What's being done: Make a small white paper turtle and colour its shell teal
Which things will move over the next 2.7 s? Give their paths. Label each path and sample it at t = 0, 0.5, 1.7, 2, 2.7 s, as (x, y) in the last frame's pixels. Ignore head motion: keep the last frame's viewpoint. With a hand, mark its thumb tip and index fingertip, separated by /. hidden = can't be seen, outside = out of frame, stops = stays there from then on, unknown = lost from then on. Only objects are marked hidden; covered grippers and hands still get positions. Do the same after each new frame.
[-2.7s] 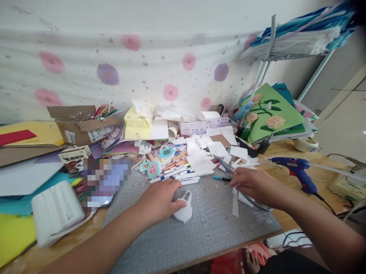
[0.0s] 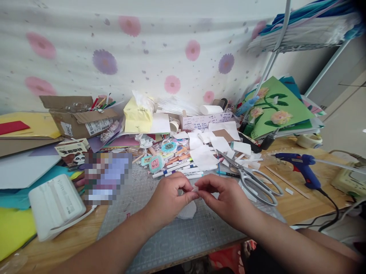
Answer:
large silver scissors: (248, 177) (248, 177) (248, 177) (248, 177) (236, 166)
small white paper strip: (195, 190) (196, 189) (195, 185) (193, 181) (189, 178)
left hand: (199, 193)/(193, 197) (197, 193)/(194, 191) (192, 180)/(191, 185) (189, 176)/(188, 181) (189, 176)/(187, 182)
right hand: (199, 192)/(196, 192) (201, 191)/(196, 187) (197, 186)/(198, 179) (196, 188)/(199, 177) (235, 178)/(234, 176)

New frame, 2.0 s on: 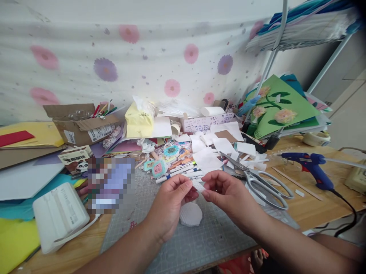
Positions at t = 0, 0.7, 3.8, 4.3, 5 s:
large silver scissors: (256, 180) (241, 168) hidden (217, 212) (238, 187)
small white paper strip: (198, 186) (194, 183) (173, 168) (179, 170) (217, 194)
left hand: (193, 180)/(192, 186) (193, 181)/(191, 186) (172, 170)/(167, 170) (175, 170)/(170, 172) (215, 190)/(213, 195)
right hand: (201, 192)/(203, 181) (241, 181)/(240, 178) unknown

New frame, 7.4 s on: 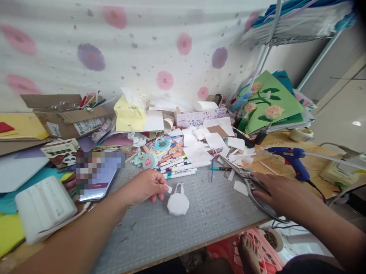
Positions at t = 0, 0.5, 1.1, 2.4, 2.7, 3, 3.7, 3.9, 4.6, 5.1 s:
large silver scissors: (249, 181) (262, 186) stops
small white paper strip: (169, 189) (159, 195) stops
white rectangular paper scrap: hidden hidden (228, 142) (251, 165) (231, 178) (217, 171) (234, 160) hidden hidden hidden
thin white tissue strip: hidden hidden hidden hidden hidden hidden hidden (239, 158) (215, 183) (211, 187)
left hand: (171, 188)/(166, 192) (159, 174)/(152, 186) (161, 169)/(162, 173) (265, 264)/(272, 254) (234, 196)/(222, 174) (212, 175)/(208, 180) (213, 181)/(213, 184) (214, 181)/(214, 186) (214, 176)/(211, 173) (216, 179)/(212, 174)
right hand: (255, 189)/(251, 174) (239, 155)/(235, 157) (227, 147)/(226, 143) (252, 155)/(249, 145) (240, 165)/(238, 154) (227, 163)/(225, 155) (233, 160)/(231, 155) (237, 152)/(236, 148) (226, 193)/(219, 195) (220, 180)/(215, 155)

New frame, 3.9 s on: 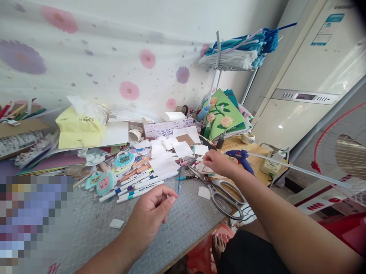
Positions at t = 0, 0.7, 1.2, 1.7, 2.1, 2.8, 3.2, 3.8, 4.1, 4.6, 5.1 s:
thin white tissue strip: (204, 165) (174, 197) (170, 203) (168, 193) (166, 194) (177, 226) (175, 223) (173, 201) (171, 196) (171, 198) (168, 194)
white paper backing strip: hidden (179, 198) (188, 189) (196, 157) (192, 159) (192, 159) (192, 159) (192, 159) hidden hidden hidden
left hand: (174, 195)/(176, 200) (173, 191)/(171, 187) (174, 193)/(171, 188) (171, 190)/(168, 184) (169, 188)/(164, 180) (181, 216)/(174, 170) (178, 211)/(176, 171) (171, 193)/(165, 166) (170, 192)/(162, 168) (168, 189)/(167, 195) (170, 191)/(168, 195)
right hand: (201, 160)/(200, 156) (183, 206)/(177, 210) (182, 192)/(176, 168) (200, 160)/(195, 148) (170, 201)/(169, 185) (185, 188)/(180, 186) (204, 169)/(203, 170) (207, 173)/(198, 170) (180, 197)/(168, 195) (178, 199)/(167, 201) (171, 198)/(176, 203)

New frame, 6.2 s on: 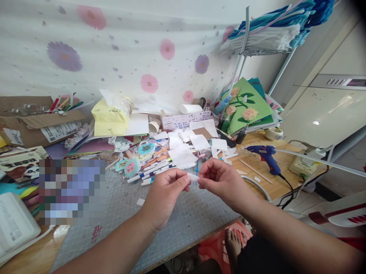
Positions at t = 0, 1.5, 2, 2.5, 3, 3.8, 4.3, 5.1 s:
large silver scissors: (244, 181) (244, 176) (219, 189) (214, 204) (213, 202) (212, 200) (202, 201) (220, 174)
thin white tissue strip: (193, 178) (172, 159) (166, 154) (167, 156) (168, 155) (171, 158) (168, 159) (166, 162)
left hand: (190, 176)/(191, 182) (169, 160)/(169, 160) (162, 159)/(162, 158) (164, 160)/(164, 160) (167, 160)/(165, 161) (167, 162)/(166, 161) (166, 162)/(166, 160) (169, 160)/(168, 163)
right hand: (196, 182)/(202, 177) (239, 168)/(226, 169) (238, 192)/(203, 192) (228, 212)/(200, 215) unknown

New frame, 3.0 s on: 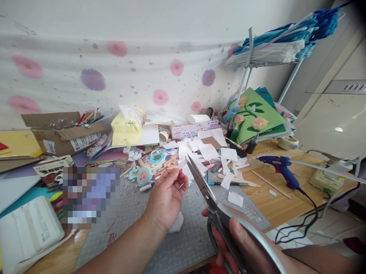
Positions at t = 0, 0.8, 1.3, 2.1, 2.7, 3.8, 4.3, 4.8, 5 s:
large silver scissors: (226, 216) (225, 212) (215, 213) (232, 185) (233, 178) stops
round white paper turtle shell with loop: (176, 221) (176, 221) (176, 221) (176, 221) (176, 221) (176, 221) (174, 221) (177, 212) (177, 212)
thin white tissue strip: (180, 165) (182, 168) (179, 169) (177, 172) (167, 188) (203, 205) stops
left hand: (179, 170)/(177, 171) (179, 172)/(178, 171) (177, 172)/(177, 170) (181, 170)/(179, 173) (168, 185)/(166, 191) (172, 211)/(170, 205) (175, 227)/(168, 214) (179, 219)/(173, 209) (177, 216)/(174, 212)

